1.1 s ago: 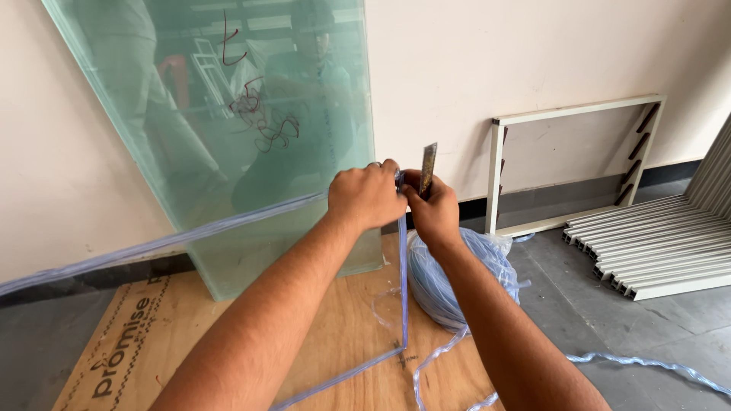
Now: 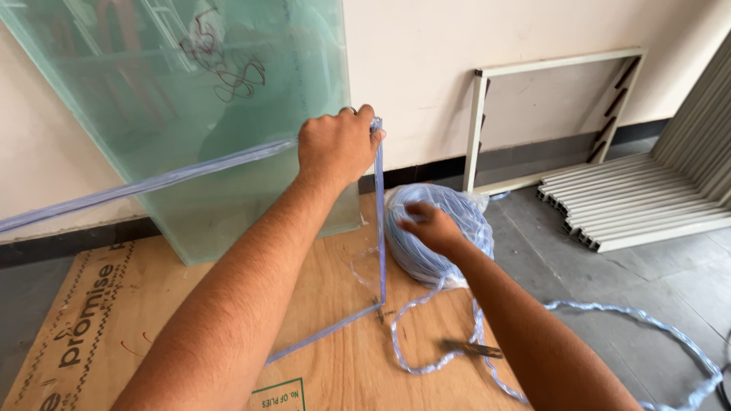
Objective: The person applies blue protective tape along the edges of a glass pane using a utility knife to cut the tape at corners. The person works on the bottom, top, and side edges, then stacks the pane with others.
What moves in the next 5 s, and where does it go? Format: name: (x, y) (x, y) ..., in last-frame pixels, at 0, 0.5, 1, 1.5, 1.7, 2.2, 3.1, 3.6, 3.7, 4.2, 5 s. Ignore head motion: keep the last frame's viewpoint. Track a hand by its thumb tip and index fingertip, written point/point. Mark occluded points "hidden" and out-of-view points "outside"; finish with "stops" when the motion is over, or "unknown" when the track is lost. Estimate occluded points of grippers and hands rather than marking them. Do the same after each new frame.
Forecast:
clear glass pane edged with blue tape: (188, 280) (177, 293) (163, 296) (150, 301) (155, 306) (87, 338) (31, 363) (43, 374) (44, 372) (16, 362) (87, 345)
left hand: (383, 135)/(361, 124) (382, 135)/(356, 127) (375, 139)/(365, 110) (366, 123)/(359, 121) (368, 129)/(360, 120) (319, 155)/(297, 118) (79, 273)/(33, 217) (81, 279)/(52, 222) (85, 277)/(50, 206) (31, 284)/outside outside
right hand: (401, 225)/(409, 206) (373, 242)/(368, 212) (379, 143)/(374, 126) (378, 127)/(366, 125) (378, 114)/(363, 123) (386, 110)/(381, 115) (408, 126)/(416, 131) (408, 128)/(421, 135) (408, 124)/(423, 129) (381, 113)/(398, 124) (404, 179)/(413, 182)

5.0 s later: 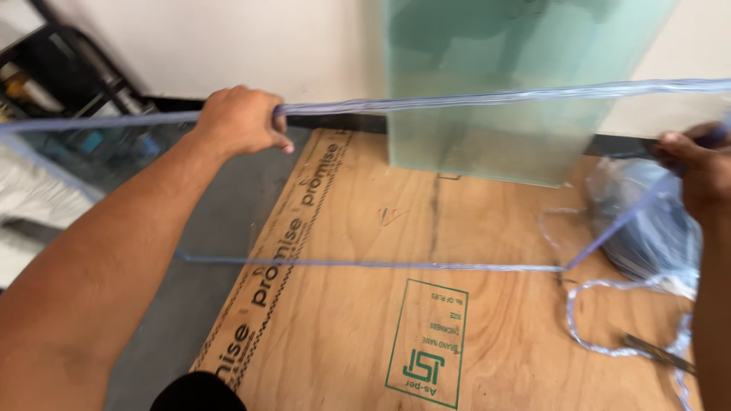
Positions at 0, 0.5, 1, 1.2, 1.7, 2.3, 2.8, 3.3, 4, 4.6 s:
clear glass pane edged with blue tape: (365, 194) (365, 217) (373, 178) (405, 104) outside outside outside outside outside outside
left hand: (291, 152)/(274, 133) (288, 179)/(269, 158) (270, 142)/(248, 125) (258, 113)/(233, 102) (280, 93)/(260, 95) outside (395, 37)/(392, 47) outside/(380, 4) outside outside
right hand: (664, 140)/(674, 146) (633, 176)/(645, 179) (695, 135)/(717, 136) outside outside outside outside outside outside outside

